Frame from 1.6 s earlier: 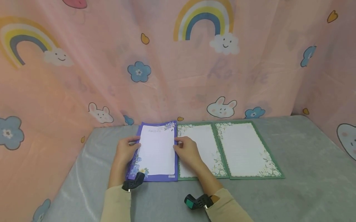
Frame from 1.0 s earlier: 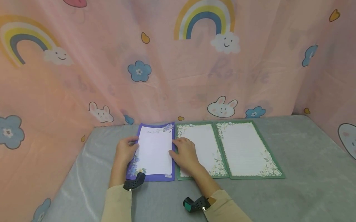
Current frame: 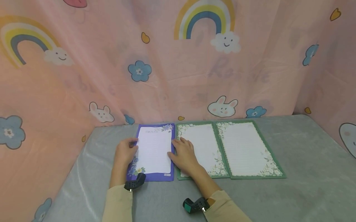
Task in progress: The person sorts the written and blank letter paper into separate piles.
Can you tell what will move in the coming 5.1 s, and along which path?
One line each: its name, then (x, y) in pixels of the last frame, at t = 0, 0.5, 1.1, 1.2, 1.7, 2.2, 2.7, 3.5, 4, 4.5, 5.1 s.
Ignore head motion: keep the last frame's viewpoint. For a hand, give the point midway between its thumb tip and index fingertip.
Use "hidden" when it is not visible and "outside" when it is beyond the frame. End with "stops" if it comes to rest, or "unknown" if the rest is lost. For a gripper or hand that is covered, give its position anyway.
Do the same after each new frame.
left hand: (142, 142) (141, 140) (143, 141) (143, 141) (144, 140) (144, 139) (149, 136) (177, 140) (181, 141) (184, 142) (184, 142)

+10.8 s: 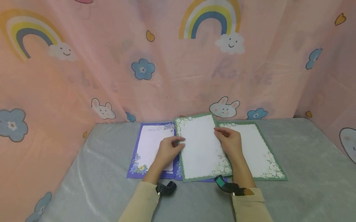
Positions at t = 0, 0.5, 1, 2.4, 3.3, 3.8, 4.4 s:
green-bordered letter paper: (200, 147) (198, 143) (202, 140) (214, 140) (236, 128) (244, 128) (245, 132)
left hand: (189, 142) (187, 137) (190, 136) (198, 133) (216, 121) (223, 122) (224, 128)
right hand: (219, 130) (218, 128) (224, 129) (241, 133) (265, 122) (274, 121) (273, 123)

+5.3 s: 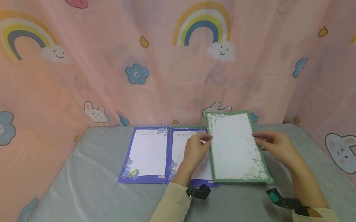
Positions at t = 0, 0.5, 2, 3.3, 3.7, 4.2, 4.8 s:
green-bordered letter paper: (234, 146) (236, 149) (237, 152) stops
left hand: (216, 139) (219, 143) (222, 150) stops
right hand: (257, 137) (258, 139) (258, 142) (257, 147) stops

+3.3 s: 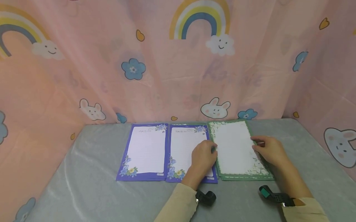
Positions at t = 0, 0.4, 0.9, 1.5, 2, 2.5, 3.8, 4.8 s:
left hand: (221, 148) (221, 148) (221, 148) (221, 148) (222, 148) (222, 148) (222, 148) (203, 134)
right hand: (256, 143) (257, 143) (257, 144) (256, 145) (255, 146) (256, 144) (254, 143) (234, 141)

